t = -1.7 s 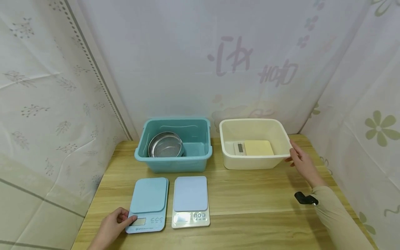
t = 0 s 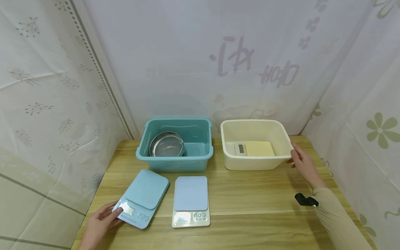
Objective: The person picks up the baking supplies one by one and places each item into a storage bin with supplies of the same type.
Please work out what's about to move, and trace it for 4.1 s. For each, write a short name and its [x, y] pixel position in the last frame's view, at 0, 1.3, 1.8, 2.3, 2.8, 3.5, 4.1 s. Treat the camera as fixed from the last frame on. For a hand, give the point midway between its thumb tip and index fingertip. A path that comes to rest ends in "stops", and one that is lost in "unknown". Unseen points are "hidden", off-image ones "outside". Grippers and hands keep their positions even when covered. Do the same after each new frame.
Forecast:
light blue kitchen scale: [142, 198] [159, 198] [178, 195] [194, 190] [205, 178] [224, 153] [240, 135]
left hand: [115, 207] [126, 201] [147, 195] [162, 187] [172, 172] [194, 144] [211, 125]

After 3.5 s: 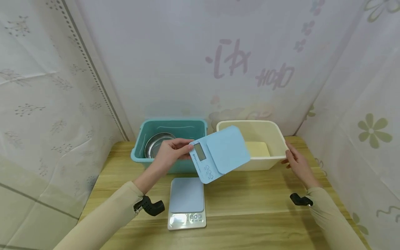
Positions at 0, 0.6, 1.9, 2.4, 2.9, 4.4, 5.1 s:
light blue kitchen scale: [220, 153] [236, 136] [249, 130] [253, 136] [253, 141] [253, 146] [252, 146]
left hand: [189, 145] [207, 126] [225, 116] [230, 121] [232, 126] [230, 131] [237, 131]

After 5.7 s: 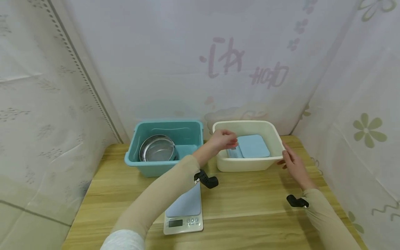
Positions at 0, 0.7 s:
left hand: [232, 136] [220, 149]

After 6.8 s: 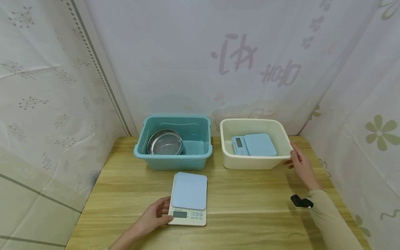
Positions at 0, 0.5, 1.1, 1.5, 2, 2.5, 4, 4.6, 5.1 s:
white kitchen scale with lavender platform: [188, 199] [188, 197] [192, 200] [200, 205] [211, 200] [223, 183] [252, 130] [255, 133] [259, 140]
left hand: [167, 209] [166, 205] [168, 205] [175, 204] [185, 196] [195, 176] [232, 118] [237, 119] [240, 125]

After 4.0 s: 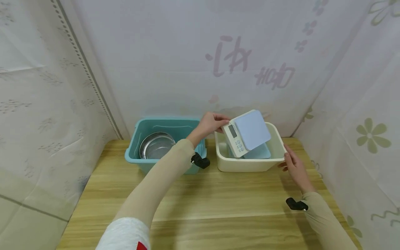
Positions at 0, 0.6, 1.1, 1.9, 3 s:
white kitchen scale with lavender platform: [246, 133] [249, 136] [253, 143] [251, 145] [251, 145]
left hand: [226, 121] [231, 122] [234, 128] [231, 127] [231, 132]

